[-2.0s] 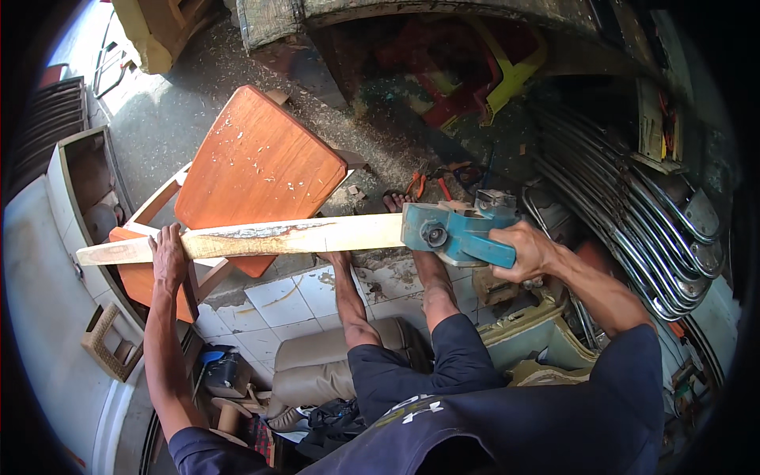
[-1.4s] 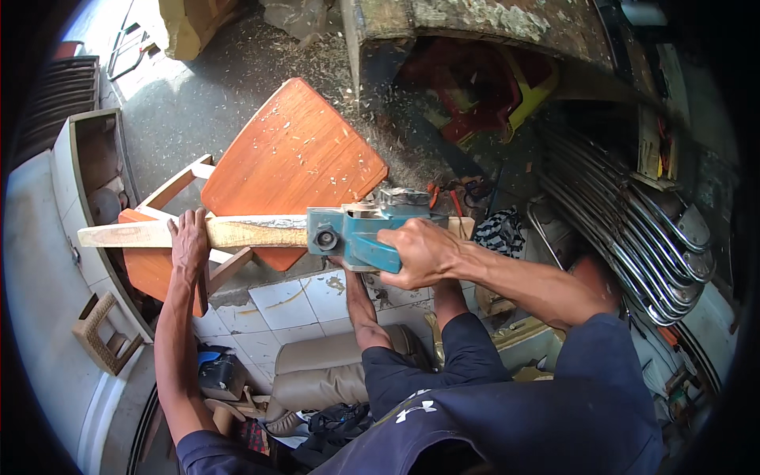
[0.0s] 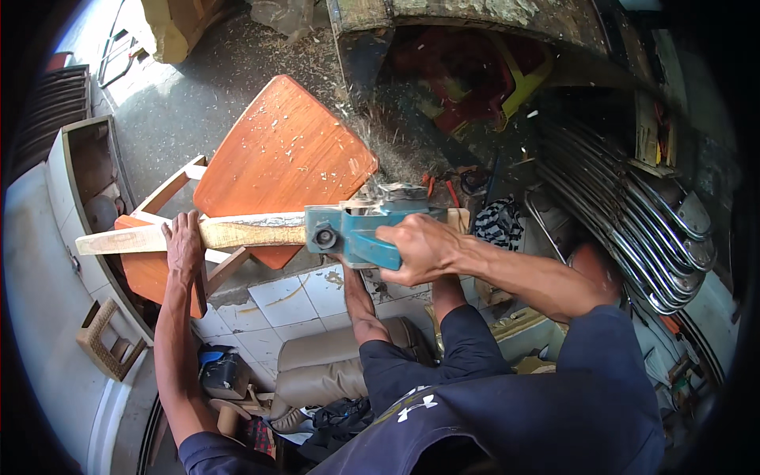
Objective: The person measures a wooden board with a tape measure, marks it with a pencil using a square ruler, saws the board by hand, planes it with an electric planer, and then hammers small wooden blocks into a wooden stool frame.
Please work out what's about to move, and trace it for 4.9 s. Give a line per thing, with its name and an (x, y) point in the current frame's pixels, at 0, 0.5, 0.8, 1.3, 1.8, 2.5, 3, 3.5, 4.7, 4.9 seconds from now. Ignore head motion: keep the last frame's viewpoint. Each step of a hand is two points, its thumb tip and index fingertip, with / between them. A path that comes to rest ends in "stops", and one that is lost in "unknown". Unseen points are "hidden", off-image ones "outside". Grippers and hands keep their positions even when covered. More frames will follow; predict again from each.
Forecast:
long pale wooden board: (271, 229) (249, 260) (229, 308) (247, 269) (301, 273) (314, 220) (319, 268) (321, 272) (310, 224) (311, 235)
teal electric planer: (362, 234) (427, 269) (534, 283) (369, 300) (241, 253) (199, 86) (226, 179) (238, 210) (198, 78) (218, 152)
left hand: (194, 232)/(194, 215) (190, 273)/(182, 252) (179, 343)/(165, 332) (263, 374)/(235, 365) (332, 314)/(304, 317) (356, 313)/(331, 321) (352, 323)/(327, 330) stops
right hand: (388, 269)/(394, 248) (462, 316)/(465, 294) (558, 342)/(561, 321) (392, 338)/(396, 315) (234, 262)/(260, 256) (184, 66)/(201, 85) (217, 182)/(238, 174) (231, 214)/(251, 209) (185, 60)/(202, 73) (206, 144)/(227, 147)

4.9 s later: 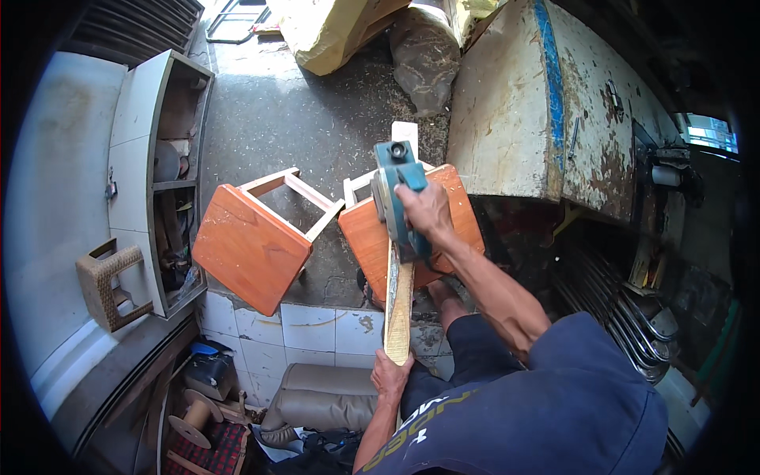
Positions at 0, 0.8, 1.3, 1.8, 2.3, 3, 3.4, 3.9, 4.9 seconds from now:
long pale wooden board: (400, 283) (400, 276) (408, 268) (329, 278) (341, 240) (345, 245) (348, 247) (348, 197) (409, 227)
teal electric planer: (400, 197) (407, 177) (416, 124) (536, 276) (552, 368) (558, 261) (544, 238) (544, 237) hidden
blue-handled hand saw: hidden hidden hidden hidden (493, 249) (493, 249) (493, 249) (493, 249) (501, 278)
left hand: (411, 355)/(386, 355) (411, 353)/(386, 354) (415, 356)/(392, 359) (317, 357)/(299, 359) (286, 334)/(272, 321) (294, 311)/(273, 283) (327, 276)/(309, 250) (337, 260)/(326, 231) (338, 273)/(344, 241)
right hand: (398, 188)/(404, 197) (407, 166)/(413, 181) (414, 95)/(419, 115) (554, 300)/(550, 296) (563, 379)/(553, 385) (557, 265)/(556, 265) (544, 247)/(546, 246) (543, 253)/(546, 249) (506, 326)/(507, 315)

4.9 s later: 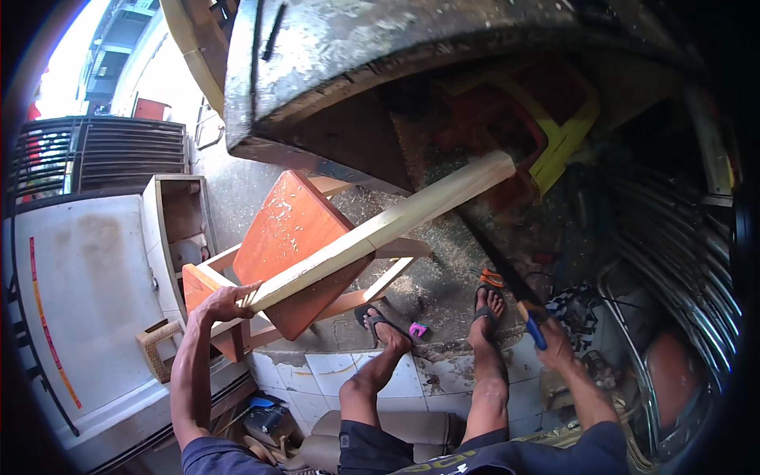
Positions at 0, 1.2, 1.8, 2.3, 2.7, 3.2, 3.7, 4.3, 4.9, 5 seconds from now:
long pale wooden board: (338, 253) (271, 294) (290, 295) (296, 295) (296, 296) (295, 293) (293, 302) (294, 295) (277, 297) (284, 295)
blue-handled hand saw: (508, 275) (436, 434) (408, 415) (400, 410) (398, 353) (404, 308) (406, 441) (404, 382) (412, 311) (457, 364)
left hand: (249, 318)/(259, 288) (344, 288)/(327, 251) (367, 249)/(358, 232) (368, 259)/(365, 240) (370, 261)/(365, 243) (368, 262)/(366, 242) (364, 273)/(363, 254) (367, 264)/(365, 246) (365, 254)/(364, 237) (368, 262)/(366, 244)
right hand: (539, 342)/(538, 326) outside outside outside (387, 431)/(395, 436) (398, 388)/(411, 394) outside (381, 458)/(396, 460) (412, 356)/(422, 365) (445, 426)/(452, 430)

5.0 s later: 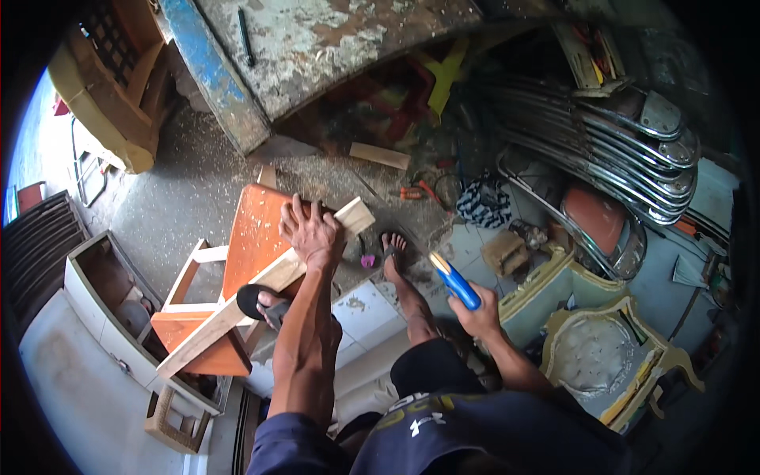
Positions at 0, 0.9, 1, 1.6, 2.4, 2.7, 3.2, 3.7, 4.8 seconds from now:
long pale wooden board: (271, 278) (182, 328) (182, 308) (278, 287) stops
blue-handled hand saw: (432, 254) (427, 174) (432, 170) (429, 169) stops
short pale wooden block: (380, 156) (380, 156) (380, 156) (371, 155) (383, 202) (403, 206) (429, 193) (400, 220) (367, 263)
wooden stool with orange-brown seat: (261, 235) (261, 235) (261, 235) (261, 235) (263, 222) (264, 229) (332, 216) (311, 204) (316, 206)
left hand: (325, 216)/(315, 203) (209, 262)/(189, 241) (199, 245)/(179, 227) (207, 334)/(193, 329) (290, 291)/(269, 290) (289, 313)/(266, 311) (329, 272)/(319, 267) (309, 245)/(300, 236) (334, 247)/(324, 241)
right hand: (452, 297)/(458, 299) (459, 214)/(457, 200) (466, 215)/(461, 202) (382, 152)/(381, 138) (396, 173)/(371, 179) (415, 181)/(390, 182) (430, 170)/(414, 167) (405, 200)/(400, 181) (381, 244)/(370, 239)

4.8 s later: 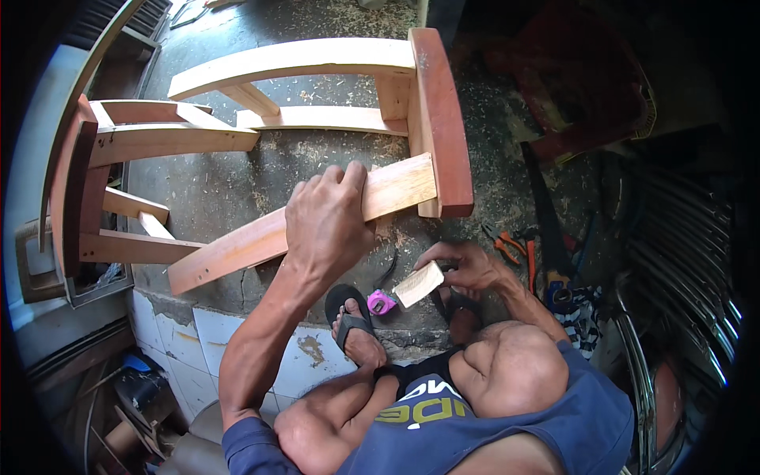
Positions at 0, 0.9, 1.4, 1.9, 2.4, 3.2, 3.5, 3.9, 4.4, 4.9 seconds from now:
short pale wooden block: (419, 284) (438, 276) (467, 275) (460, 243) (449, 256) (471, 248) (472, 246) (458, 246) (465, 248) (459, 260)
wooden stool with orange-brown seat: (386, 137) (433, 153) (439, 150) stops
orange-handled claw hammer: (531, 261) (531, 261) (531, 261) (531, 261) (531, 261) (531, 261) (530, 258) (529, 255) (542, 265) (592, 298)
left hand: (362, 218)/(355, 186) (414, 238)/(423, 199) (440, 274)/(437, 245) (443, 239)/(433, 210) (421, 267)/(414, 233) (442, 249)/(436, 222) (441, 251)/(435, 224) (429, 254)/(424, 223) (438, 247)/(438, 223) (453, 249)/(447, 215)
right hand: (435, 288)/(421, 267) (438, 263)/(429, 246) (450, 274)/(447, 243) (467, 273)/(463, 250) (435, 286)/(439, 281) (492, 269)/(496, 255) (509, 281)/(525, 264) (516, 283)/(530, 265) (536, 275)/(539, 266) (553, 305)/(555, 281)

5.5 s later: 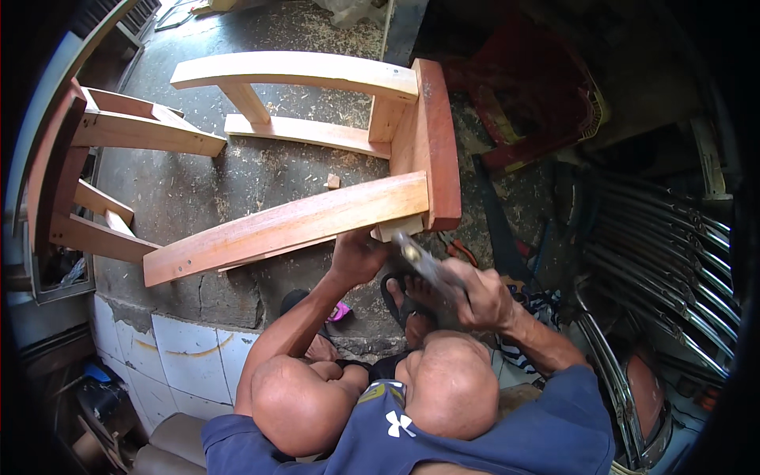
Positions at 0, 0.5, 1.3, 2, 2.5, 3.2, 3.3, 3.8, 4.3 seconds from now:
short pale wooden block: (400, 228) (403, 218) (406, 217) (403, 210) (386, 214) (386, 215) (388, 212) (373, 206) (371, 205)
orange-handled claw hammer: (442, 275) (428, 271) (428, 271) (420, 264) (411, 282) (406, 262) (407, 248) (422, 257) (421, 253)
left hand: (398, 243)/(392, 212) (388, 235)/(389, 207) (399, 230)/(397, 207) (397, 228)/(397, 199) (359, 235)/(349, 201) (368, 228)/(357, 200) (368, 228)/(357, 200) (361, 219)/(349, 202) (360, 217)/(348, 200)
right hand: (440, 288)/(447, 262) (453, 274)/(447, 247) (473, 277)/(466, 260) (466, 261)/(472, 249) (430, 280)/(437, 275) (429, 263)/(432, 257) (426, 257)/(428, 250) (421, 256)/(418, 247) (416, 252)/(417, 247)

